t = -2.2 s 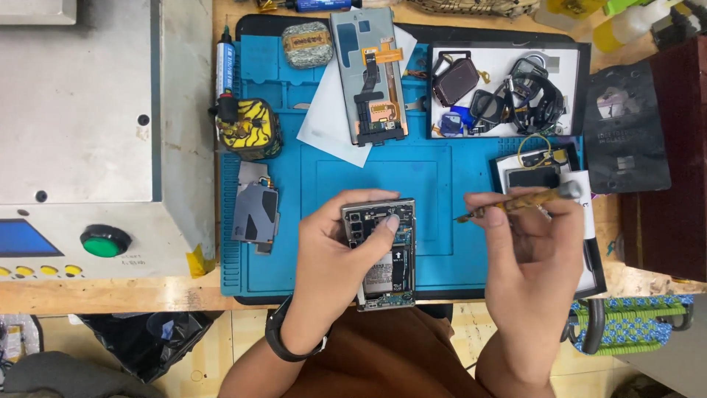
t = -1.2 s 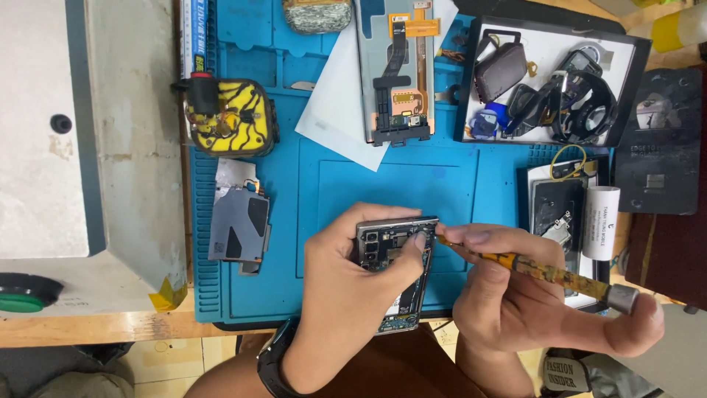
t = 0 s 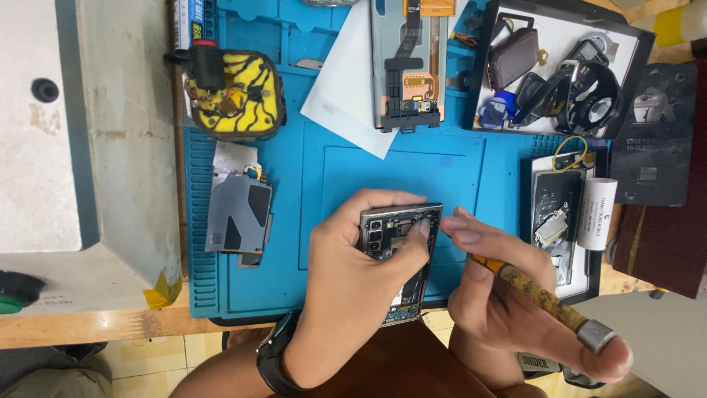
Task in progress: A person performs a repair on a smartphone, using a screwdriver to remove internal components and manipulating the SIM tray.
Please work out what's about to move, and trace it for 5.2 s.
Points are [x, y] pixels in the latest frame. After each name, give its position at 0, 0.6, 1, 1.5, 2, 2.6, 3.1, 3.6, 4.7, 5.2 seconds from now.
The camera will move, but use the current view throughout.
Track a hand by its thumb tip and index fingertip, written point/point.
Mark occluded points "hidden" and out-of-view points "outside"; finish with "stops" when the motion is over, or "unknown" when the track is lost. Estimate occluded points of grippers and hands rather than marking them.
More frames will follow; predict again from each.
opened smartphone body: [398, 263] [399, 262] [398, 260] [395, 261] [397, 267] [397, 270] [401, 278] [513, 379] outside [542, 372]
yellow precision screwdriver: [530, 290] [541, 272] [502, 305] [503, 304] [505, 301] [511, 307] [520, 309] [613, 375] outside [659, 394]
left hand: [426, 228]/[426, 205] [431, 228]/[425, 204] [427, 225]/[423, 205] [424, 228]/[424, 205] [428, 231]/[426, 209] [429, 236]/[426, 211] [430, 232]/[430, 214] [542, 373]/[547, 353] outside/[595, 394] [596, 384]/[592, 366]
right hand: [480, 259]/[464, 242] [499, 252]/[624, 321] [450, 270]/[473, 249] [459, 272]/[467, 253] [454, 266]/[473, 253] [474, 274]/[555, 343] [469, 271]/[557, 357] [572, 382]/[547, 330] outside/[588, 386] [588, 377]/[582, 354]

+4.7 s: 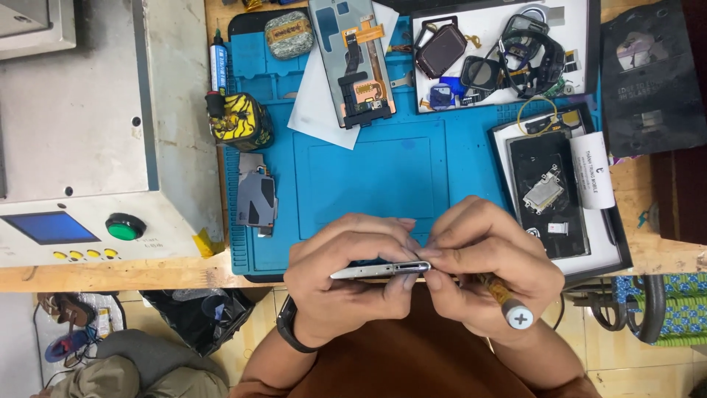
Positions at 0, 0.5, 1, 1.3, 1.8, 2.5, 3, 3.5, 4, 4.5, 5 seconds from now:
opened smartphone body: [381, 269] [384, 248] [390, 228] [392, 232] [392, 231] [398, 288] [398, 292] [396, 289] [397, 288] [395, 282] [396, 260]
yellow precision screwdriver: [500, 295] [498, 268] [488, 238] [490, 244] [496, 257] [502, 371] [499, 381] [504, 374] [506, 372] [496, 337] [519, 258]
left hand: [421, 272]/[409, 253] [425, 254]/[414, 238] [394, 231]/[390, 208] [398, 240]/[391, 218] [396, 234]/[394, 215] [423, 346]/[426, 316] [417, 355]/[424, 326] [405, 353]/[421, 318] [408, 347]/[417, 319] [419, 293]/[410, 269] [397, 214]/[394, 201]
right hand: [428, 273]/[433, 264] [429, 255]/[435, 243] [433, 222]/[440, 215] [430, 227]/[433, 212] [430, 230]/[436, 214] [435, 331]/[445, 316] [432, 342]/[440, 324] [431, 334]/[439, 319] [436, 328]/[439, 319] [433, 283]/[439, 262] [436, 234]/[432, 206]

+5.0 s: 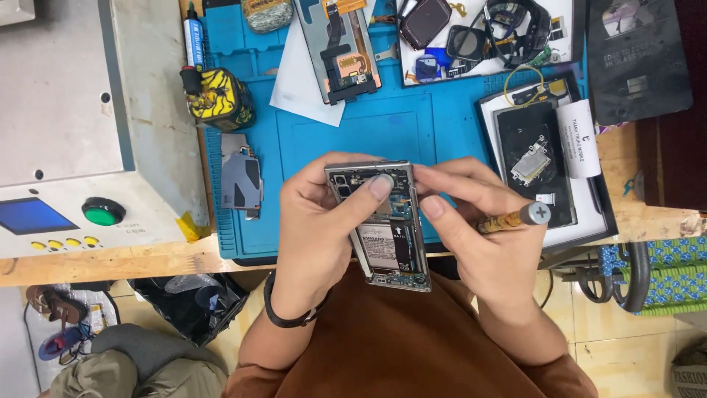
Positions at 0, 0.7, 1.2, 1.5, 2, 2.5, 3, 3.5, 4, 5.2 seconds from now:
opened smartphone body: [383, 227] [372, 209] [316, 200] [371, 225] [394, 228] [391, 265] [384, 243] [377, 232] [360, 227] [343, 225]
yellow precision screwdriver: [506, 221] [455, 187] [447, 172] stops
small silver SIM tray: [546, 198] [546, 198] [551, 199] [554, 199] [550, 200] [505, 219] [436, 248] [439, 244] [408, 234] [381, 225]
left hand: [383, 180]/[380, 168] [363, 177]/[356, 163] [320, 191]/[291, 191] [390, 209]/[386, 165] [389, 251]/[391, 163] [393, 261]/[396, 261] [409, 246]/[420, 240] [419, 242]/[430, 235] [398, 232]/[397, 229] [370, 230]/[367, 225]
right hand: [423, 199]/[418, 171] [395, 177]/[392, 165] [479, 184]/[485, 163] [557, 209]/[571, 191] [555, 204]/[568, 202] [548, 214]/[553, 209] [444, 254]/[451, 241] [439, 255]/[448, 236] [425, 241]/[425, 238] [387, 258]/[388, 233]

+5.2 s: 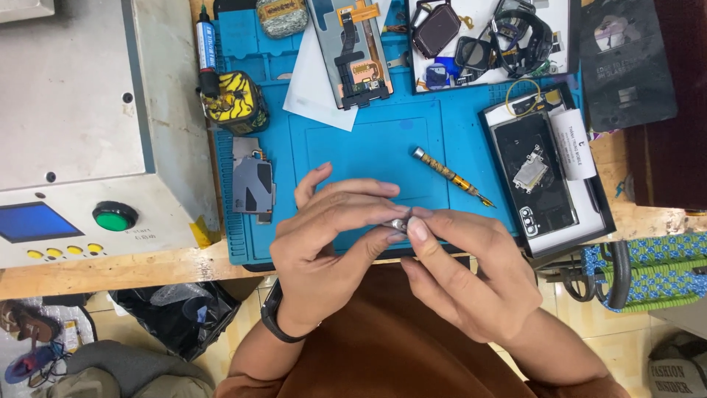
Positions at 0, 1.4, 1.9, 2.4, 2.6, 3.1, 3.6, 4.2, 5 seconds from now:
opened smartphone body: [370, 223] [363, 223] [367, 229] [365, 220] [366, 223] [375, 233] [408, 234] [450, 235] [390, 258]
small silver SIM tray: [402, 224] hidden hidden hidden hidden hidden hidden hidden [396, 318]
left hand: [397, 228]/[394, 223] [352, 235]/[358, 239] [352, 236]/[354, 245] [351, 223]/[355, 240] [351, 225]/[359, 232] [381, 237]/[360, 214] [429, 257]/[461, 237] [454, 237]/[442, 215] [362, 317]/[385, 300]
right hand: [410, 257]/[414, 231] [402, 246]/[383, 237] [390, 246]/[382, 240] [401, 242]/[383, 228] [397, 245]/[381, 229] [406, 251]/[389, 222] [480, 269]/[472, 233] [479, 238]/[478, 228] [455, 349]/[432, 316]

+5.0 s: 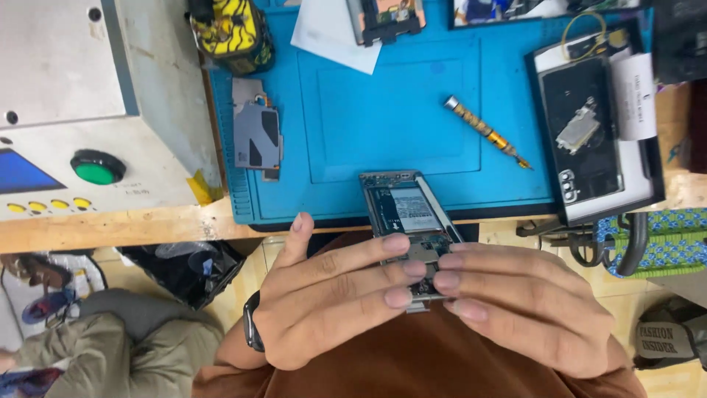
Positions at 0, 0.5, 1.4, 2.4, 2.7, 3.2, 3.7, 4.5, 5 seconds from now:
opened smartphone body: [411, 235] [403, 248] [396, 214] [403, 184] [408, 196] [388, 215] [391, 204] [393, 211] [460, 190]
small silver SIM tray: [418, 307] [397, 323] hidden hidden hidden [395, 223] [394, 212] [393, 216] [481, 202]
left hand: [377, 303]/[405, 286] [365, 325]/[380, 319] [372, 239]/[380, 242] [367, 208]/[377, 222] [365, 218]/[379, 224] [366, 237]/[377, 243] [366, 225]/[377, 233] [359, 233]/[381, 231] [489, 202]/[445, 144]
right hand: [483, 343]/[457, 304] [439, 337]/[412, 344] [432, 250]/[418, 236] [443, 225]/[420, 211] [420, 228]/[422, 200] [402, 226]/[402, 232] [402, 216]/[407, 223] [405, 217]/[413, 236] [491, 220]/[486, 193]

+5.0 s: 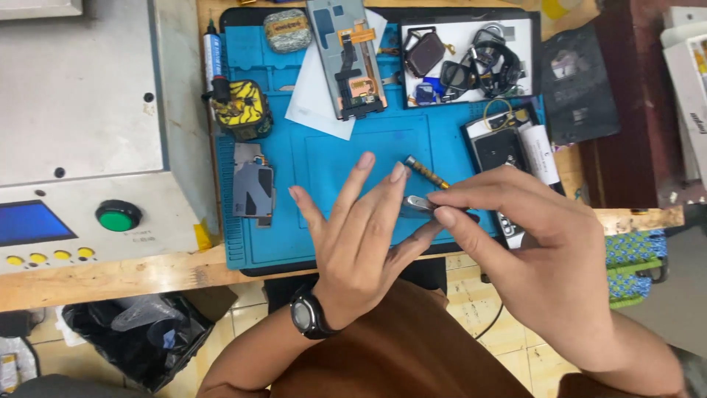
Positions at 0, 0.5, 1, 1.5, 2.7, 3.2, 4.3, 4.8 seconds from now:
opened smartphone body: [418, 207] [462, 213] [416, 217] [402, 211] [379, 215] [377, 211] [374, 213] [397, 256]
small silver SIM tray: [431, 206] [521, 215] [475, 221] [447, 219] [427, 219] [427, 206] [430, 208] [436, 214]
left hand: [440, 216]/[404, 173] [505, 226]/[503, 175] [451, 214]/[474, 185] [431, 216]/[447, 181] [408, 216]/[422, 192] [412, 208]/[419, 180] [404, 214]/[415, 184] [411, 285]/[401, 212]
right hand: [438, 216]/[433, 201] [532, 225]/[532, 215] [477, 229]/[479, 223] [448, 228]/[455, 211] [426, 228]/[433, 214] [432, 218]/[434, 199] [433, 211]/[437, 208] [441, 215]/[444, 211]

